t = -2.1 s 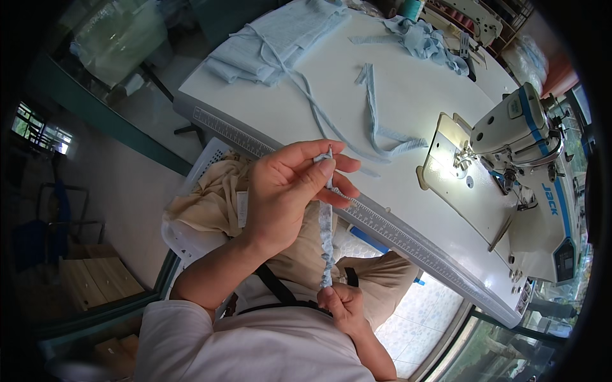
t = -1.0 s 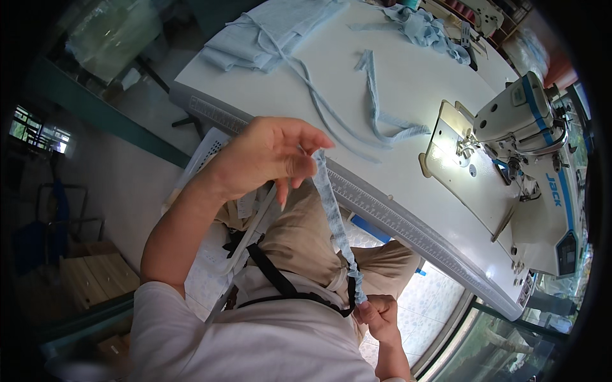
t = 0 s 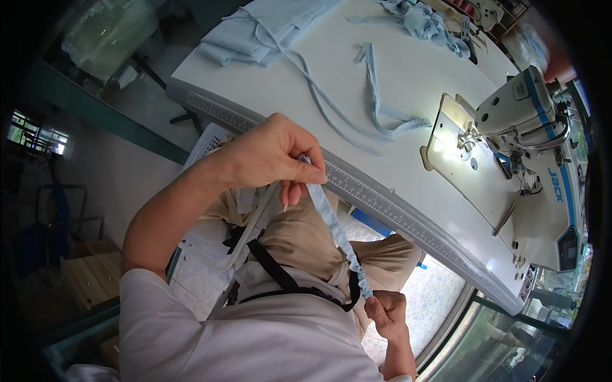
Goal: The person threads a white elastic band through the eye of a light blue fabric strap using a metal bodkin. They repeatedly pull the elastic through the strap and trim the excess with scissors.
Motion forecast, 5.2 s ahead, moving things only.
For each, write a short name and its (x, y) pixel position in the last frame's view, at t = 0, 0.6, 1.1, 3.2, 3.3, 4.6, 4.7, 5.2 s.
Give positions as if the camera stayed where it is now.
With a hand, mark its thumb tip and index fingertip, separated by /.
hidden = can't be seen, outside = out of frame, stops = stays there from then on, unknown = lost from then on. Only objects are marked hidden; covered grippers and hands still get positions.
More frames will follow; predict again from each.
light blue fabric strap: (336, 229) (347, 236) (382, 229) (371, 243) (369, 243) (428, 247) (426, 262) (401, 272)
long metal bodkin with ring end: hidden hidden hidden (461, 304) (461, 307) (489, 244) (496, 219) (495, 199)
left hand: (326, 172)/(318, 176) (308, 191)/(311, 188) (327, 164)/(353, 153) (267, 182)/(262, 181) (251, 174)/(246, 175) (381, 258)/(367, 265) (390, 253)/(378, 265) (378, 255)/(370, 262)
right hand: (368, 297)/(375, 314) (389, 296)/(403, 311) (436, 281)/(437, 297) (506, 313)/(502, 329) (503, 320)/(500, 335) (470, 291)/(465, 313) (475, 264)/(474, 283) (415, 276)/(396, 276)

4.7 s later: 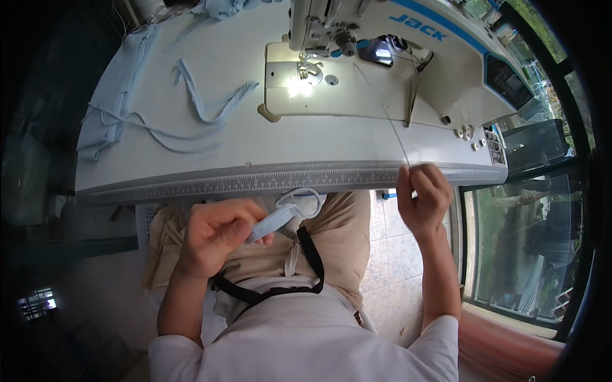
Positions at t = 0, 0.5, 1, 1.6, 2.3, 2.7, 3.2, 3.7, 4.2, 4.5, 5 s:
light blue fabric strap: (285, 214) (273, 237) (322, 233) (243, 213) (154, 108) (138, 129) stops
light blue fabric strap: (204, 117) (204, 117) (204, 117) (204, 117) (204, 117) (207, 78) (250, 83) (261, 93) (258, 96) (264, 101) (229, 161)
long metal bodkin with ring end: (386, 113) (372, 95) (372, 95) (372, 95) (372, 95) (370, 80) (369, 126) (334, 187) (328, 190) (326, 192) hidden
left hand: (257, 225)/(266, 240) (248, 233)/(260, 241) (220, 240)/(215, 252) (172, 201)/(173, 202) (157, 93)/(167, 79) (216, 30)/(217, 37) (240, 92)/(252, 90) (262, 103)/(283, 99) (256, 105)/(280, 101) (267, 112)/(288, 107) (260, 236)/(270, 228)
right hand: (404, 169)/(416, 188) (318, 226)/(306, 236) (392, 226)/(392, 233) (372, 222)/(370, 225) (220, 110)/(230, 102) (377, 92)/(384, 93) (395, 186)/(395, 177) (371, 256)/(364, 238) (371, 259)/(362, 239) (365, 255)/(359, 238) (280, 255)/(275, 245)

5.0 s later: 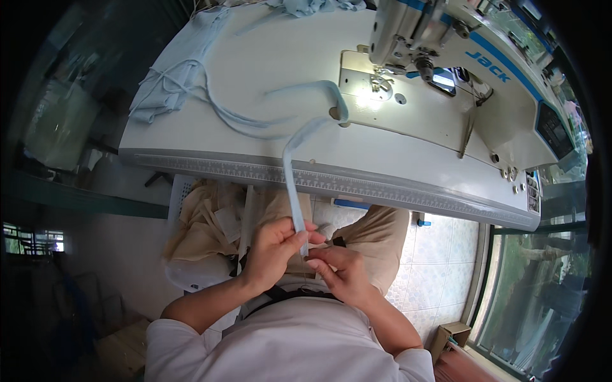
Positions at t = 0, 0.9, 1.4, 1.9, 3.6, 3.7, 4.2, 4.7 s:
light blue fabric strap: (290, 153) (329, 190) (334, 218) (329, 231) (310, 208) (309, 208) (310, 208) (295, 204)
left hand: (306, 232)/(317, 227) (317, 228)/(326, 230) (317, 256)/(312, 254) (326, 200)/(344, 196) (284, 139)/(288, 140) (282, 138)/(289, 142) (277, 137)/(295, 125) (287, 142)/(296, 127)
right hand: (319, 255)/(317, 244) (308, 269)/(301, 280) (326, 227)/(318, 228) (336, 237)/(319, 251) (322, 271)/(331, 278) (323, 270)/(336, 282) (324, 273)/(329, 290) unknown

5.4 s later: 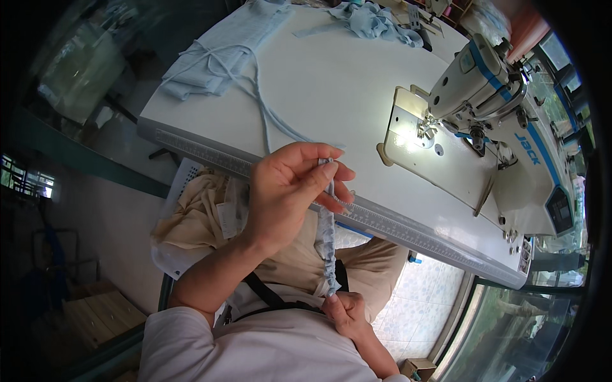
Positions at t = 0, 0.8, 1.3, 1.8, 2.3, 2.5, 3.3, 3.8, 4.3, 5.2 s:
light blue fabric strap: (327, 232) (329, 238) (332, 234) (332, 227) (314, 242) (315, 283) (311, 258) (319, 281) (304, 245) (419, 360)
long metal bodkin with ring end: hidden hidden hidden hidden hidden hidden (421, 279) (395, 280) (451, 280) (500, 199)
left hand: (331, 165)/(341, 155) (333, 191)/(325, 195) (329, 183)/(324, 185) (282, 141)/(288, 130) (238, 188)/(234, 188) (239, 251)/(246, 250) (233, 232)/(231, 238) (308, 273)/(309, 278) (224, 218)/(221, 222) (375, 359)/(371, 356)
right hand: (328, 296)/(330, 313) (347, 307)/(350, 326) (352, 307)/(358, 325) (366, 307)/(372, 324) (415, 293)/(414, 313) (408, 286)/(425, 300) (470, 279)/(476, 298) (470, 278)/(479, 293) (512, 288)/(514, 303) (494, 232)/(493, 246)

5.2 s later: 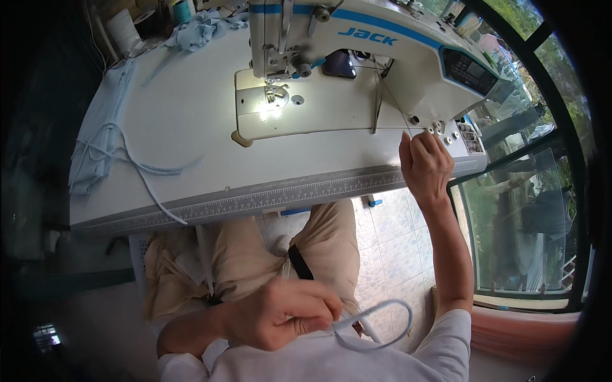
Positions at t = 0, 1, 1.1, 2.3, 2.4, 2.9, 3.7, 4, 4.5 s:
light blue fabric strap: (382, 308) (372, 213) (354, 224) (234, 228) (236, 224) (203, 283) (265, 222) (278, 232) (277, 237)
long metal bodkin with ring end: (394, 103) (373, 99) stops
metal tweezers: (377, 111) (377, 111) (377, 111) (377, 111) (377, 111) (377, 111) (386, 92) (318, 229) (299, 236)
left hand: (328, 327)/(325, 326) (193, 264)/(193, 271) (210, 265)/(210, 266) (140, 255)/(146, 260) (126, 253)/(132, 260) (64, 260)/(69, 269) (261, 227)/(268, 227) (270, 234)/(281, 234) (269, 240)/(276, 233)
right hand: (405, 136)/(414, 150) (391, 218)/(388, 222) (361, 237)/(362, 238) (372, 185)/(375, 190) (377, 184)/(380, 191) (363, 192)/(360, 191) (395, 98)/(397, 99) (332, 235)/(321, 221) (319, 238)/(316, 229)

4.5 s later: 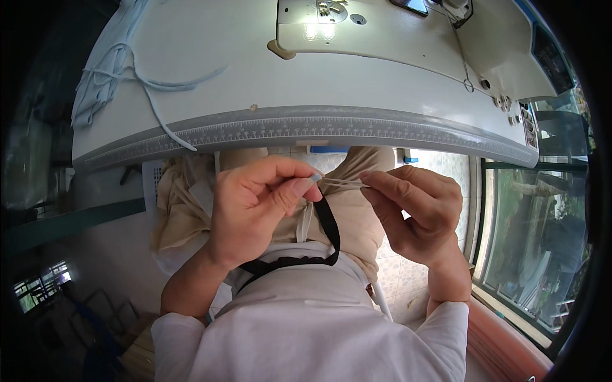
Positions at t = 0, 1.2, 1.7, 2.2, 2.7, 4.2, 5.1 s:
light blue fabric strap: (315, 179) (314, 180) (313, 184) (313, 187) (310, 190) (306, 192) (303, 200)
metal tweezers: (346, 182) (343, 183) (341, 190) (339, 190) (337, 193) (328, 192) (317, 201)
left hand: (304, 181)/(314, 173) (305, 181)/(313, 175) (304, 181)/(315, 175) (310, 190)/(316, 174) (311, 196)/(312, 180) (307, 194)/(308, 185) (306, 203)/(302, 195)
right hand: (368, 189)/(369, 178) (367, 189)/(369, 181) (362, 196)/(365, 186) (361, 194)/(363, 187) (359, 196)/(361, 189) (354, 199)/(355, 194) (342, 205)/(342, 199)

